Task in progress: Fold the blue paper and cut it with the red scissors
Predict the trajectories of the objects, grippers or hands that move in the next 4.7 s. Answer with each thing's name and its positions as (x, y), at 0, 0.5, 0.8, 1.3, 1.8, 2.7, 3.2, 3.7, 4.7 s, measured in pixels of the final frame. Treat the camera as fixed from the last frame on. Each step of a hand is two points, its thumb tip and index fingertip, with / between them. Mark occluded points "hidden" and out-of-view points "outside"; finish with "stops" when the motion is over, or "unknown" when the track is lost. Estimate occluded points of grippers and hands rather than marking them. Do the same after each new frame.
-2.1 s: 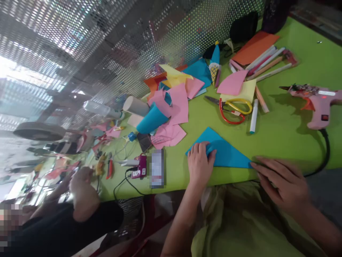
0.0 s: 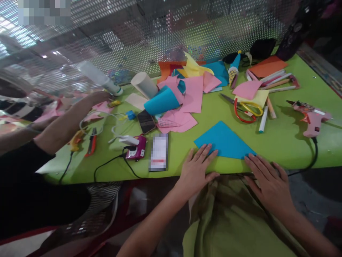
blue folded paper sheet: (224, 141) (227, 145) (224, 153) (215, 141) (217, 124) (217, 122) (217, 125) (215, 121) (205, 118)
left hand: (219, 174)/(218, 150) (205, 174)/(206, 162) (216, 171)/(218, 165) (201, 146)/(187, 134) (199, 130)/(193, 123) (201, 125)/(201, 128) (199, 125)/(199, 127) (217, 135)/(216, 134) (217, 129)/(215, 129)
right hand: (248, 175)/(246, 159) (255, 172)/(249, 167) (256, 180)/(248, 176) (243, 174)/(234, 175) (245, 118)/(229, 122) (224, 122)/(228, 125) unknown

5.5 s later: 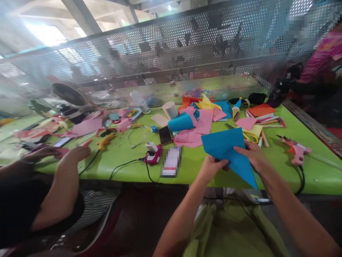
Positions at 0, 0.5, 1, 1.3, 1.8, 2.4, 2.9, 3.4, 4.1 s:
blue folded paper sheet: (231, 148) (237, 150) (231, 147) (230, 148) (233, 155) (230, 155) (230, 159) (237, 165) (223, 164)
left hand: (232, 160)/(229, 163) (206, 143)/(212, 147) (212, 143)/(213, 147) (212, 143)/(212, 147) (209, 145)/(211, 145) (218, 143)/(220, 147) (220, 152)/(219, 157) (210, 137)/(220, 139) (221, 149)/(224, 151)
right hand: (234, 146)/(231, 144) (239, 146)/(240, 145) (234, 142)/(233, 139) (234, 144)/(233, 140) (236, 144)/(236, 143) (239, 146)/(236, 146) (241, 139)/(233, 140) (235, 148)/(236, 151) (238, 155)/(234, 142)

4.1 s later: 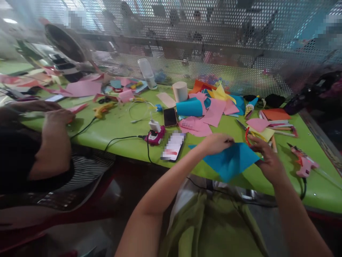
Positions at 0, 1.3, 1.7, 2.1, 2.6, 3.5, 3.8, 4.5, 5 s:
blue folded paper sheet: (231, 161) (221, 161) (218, 157) stops
left hand: (232, 145)/(234, 148) (210, 175)/(214, 168) (211, 168)/(212, 168) (210, 163)/(207, 166) (209, 163)/(207, 166) (217, 174)/(224, 164) (225, 182)/(227, 166) (222, 180)/(223, 168) (212, 178)/(215, 165)
right hand: (249, 155)/(248, 141) (245, 170)/(238, 167) (242, 168)/(239, 166) (240, 163)/(239, 162) (239, 162)/(238, 154) (238, 162)/(238, 150) (238, 161)/(239, 149) (225, 182)/(224, 163) (236, 180)/(232, 165)

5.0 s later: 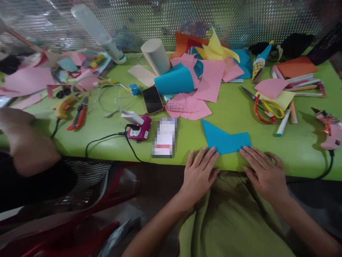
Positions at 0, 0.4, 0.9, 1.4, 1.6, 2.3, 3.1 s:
blue folded paper sheet: (224, 141) (227, 143) (235, 167) (243, 169) (248, 171) (243, 145) (239, 147)
left hand: (217, 168)/(219, 153) (206, 168)/(207, 156) (224, 161)/(225, 147) (231, 163)/(236, 151) (240, 157)/(237, 138) (241, 131)/(237, 121) (233, 135)/(231, 122)
right hand: (246, 165)/(241, 151) (247, 165)/(246, 151) (251, 170)/(245, 157) (251, 173)/(243, 158) (261, 165)/(254, 156) (253, 159)/(259, 135) (258, 147)/(258, 137)

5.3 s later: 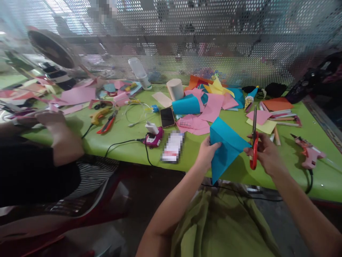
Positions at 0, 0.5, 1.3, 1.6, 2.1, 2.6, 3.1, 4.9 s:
red-handled scissors: (254, 143) (259, 146) (260, 166) stops
right hand: (242, 149)/(251, 138) (247, 147)/(249, 141) (250, 168)/(245, 163) (249, 169)/(245, 166) (252, 168)/(246, 165) (251, 169)/(245, 165) (250, 168)/(245, 164) (250, 167)/(246, 168)

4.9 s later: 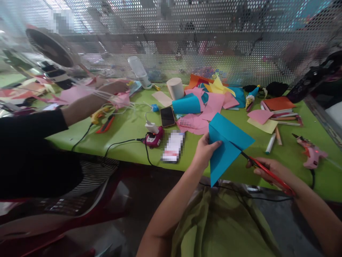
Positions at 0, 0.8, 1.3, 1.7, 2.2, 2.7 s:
blue folded paper sheet: (226, 143) (228, 147) (230, 148) (230, 148) (230, 149) (233, 151)
left hand: (224, 141)/(219, 132) (225, 144)/(221, 135) (227, 145)/(222, 136) (228, 145)/(223, 137) (228, 145)/(224, 138) (231, 148)/(226, 140)
right hand: (251, 168)/(247, 168) (249, 174)/(242, 165) (248, 173)/(241, 165) (248, 171)/(244, 170) (248, 171)/(245, 170) (247, 169)/(243, 166)

